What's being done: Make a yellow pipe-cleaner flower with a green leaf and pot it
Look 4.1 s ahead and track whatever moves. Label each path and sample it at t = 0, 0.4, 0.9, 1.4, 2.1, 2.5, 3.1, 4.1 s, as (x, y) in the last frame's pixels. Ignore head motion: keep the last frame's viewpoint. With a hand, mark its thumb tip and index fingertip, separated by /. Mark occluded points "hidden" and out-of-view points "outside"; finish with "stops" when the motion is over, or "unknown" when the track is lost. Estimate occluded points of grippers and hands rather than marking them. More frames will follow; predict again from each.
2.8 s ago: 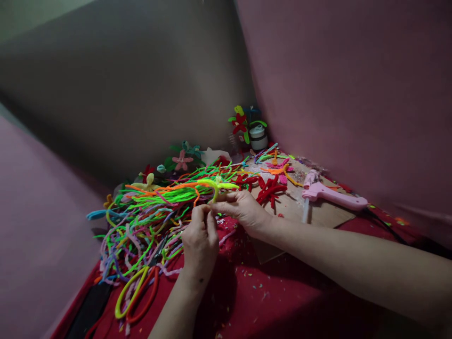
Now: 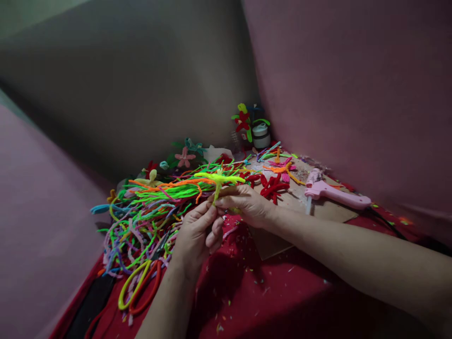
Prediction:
yellow pipe-cleaner flower: (219, 180) (224, 181) (216, 182) (214, 178) (223, 181) (222, 179) (252, 181) (242, 188)
left hand: (218, 206)/(220, 212) (226, 210)/(225, 220) (219, 209)/(222, 219) (219, 206)/(219, 213) (219, 211)/(221, 214) (222, 208)/(224, 210) (254, 216)/(254, 221) (183, 206)/(191, 200)

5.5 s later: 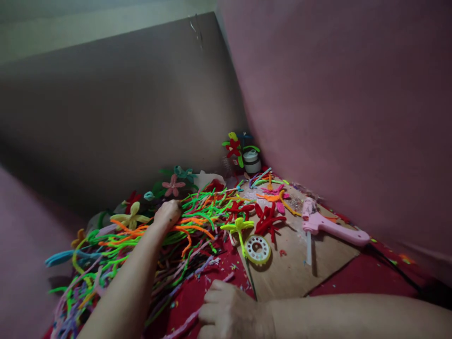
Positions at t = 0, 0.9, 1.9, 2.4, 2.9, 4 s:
pair of green pipe cleaners: hidden (118, 200) (217, 253) (214, 276) (211, 284) (212, 279)
right hand: outside/(212, 336) outside (210, 262)/(215, 268) (210, 265)/(205, 261) (210, 278)/(200, 272) (213, 287)/(214, 264)

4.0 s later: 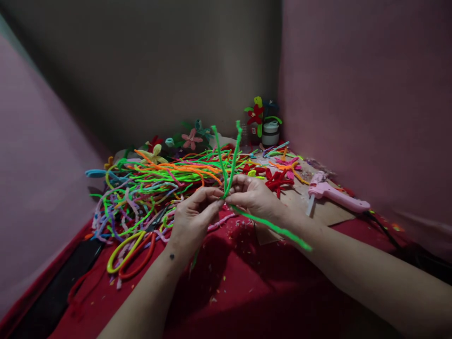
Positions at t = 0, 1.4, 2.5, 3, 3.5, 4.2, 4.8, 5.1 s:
left hand: (224, 202)/(224, 198) (215, 198)/(213, 193) (217, 201)/(215, 203) (224, 208)/(223, 211) (222, 213)/(220, 212) (222, 202)/(218, 201) (224, 206)/(217, 207) (221, 205)/(215, 210)
right hand: (226, 202)/(228, 189) (222, 208)/(222, 202) (223, 212)/(227, 205) (221, 201)/(225, 202) (220, 201)/(226, 205) (220, 207)/(224, 199) (226, 208)/(226, 200) (229, 206)/(226, 197)

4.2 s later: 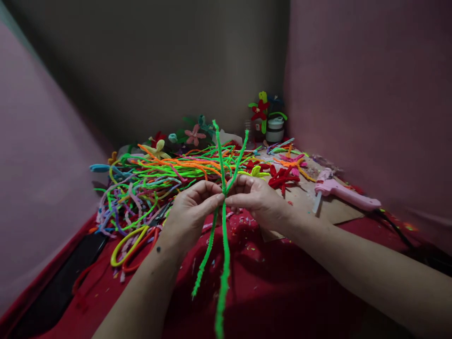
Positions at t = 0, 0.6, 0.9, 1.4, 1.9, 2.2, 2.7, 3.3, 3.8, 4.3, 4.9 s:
pair of green pipe cleaners: (225, 196) (225, 197) (226, 197) (217, 198) (226, 208) (223, 211) (225, 205) (224, 198) (221, 202) (219, 200) (224, 199)
left hand: (227, 196)/(222, 196) (229, 201)/(221, 201) (225, 199)/(220, 205) (218, 199)/(213, 209) (226, 208)/(222, 217) (223, 208)/(217, 218) (224, 206)/(217, 215) (225, 202)/(223, 207) (219, 198)/(218, 201) (216, 198)/(218, 198) (223, 204)/(220, 207)
right hand: (225, 202)/(229, 194) (231, 203)/(230, 194) (233, 201)/(230, 192) (221, 203)/(223, 199) (228, 215)/(232, 212) (226, 216)/(231, 211) (230, 210)/(230, 216) (224, 196)/(227, 204) (222, 204)/(234, 212) (219, 200)/(227, 209) (227, 199)/(236, 207)

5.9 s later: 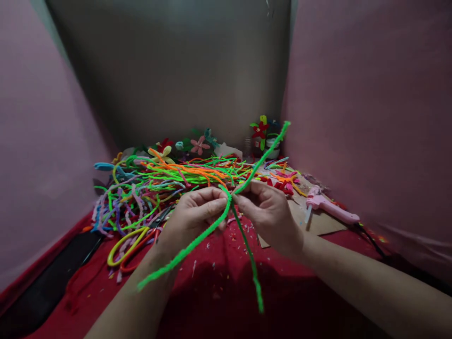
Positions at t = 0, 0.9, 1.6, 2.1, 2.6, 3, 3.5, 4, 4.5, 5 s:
pair of green pipe cleaners: (230, 196) (235, 191) (232, 194) (232, 194) (236, 201) (239, 206) (247, 207) (252, 216) (248, 222) (251, 221)
left hand: (229, 203)/(227, 204) (233, 192)/(227, 206) (232, 195)/(224, 205) (234, 193)/(228, 203) (242, 190)/(224, 204) (248, 196)/(244, 205) (250, 210)/(243, 208) (252, 221)/(247, 226) (250, 216)/(245, 230) (251, 216)/(250, 230)
right hand: (235, 198)/(236, 205) (237, 197)/(241, 202) (234, 202)/(235, 196) (236, 202)/(238, 199) (242, 208)/(242, 201) (247, 214)/(247, 209) (252, 212)/(258, 207) (256, 219)/(269, 217) (257, 227)/(259, 234) (259, 225)/(264, 224)

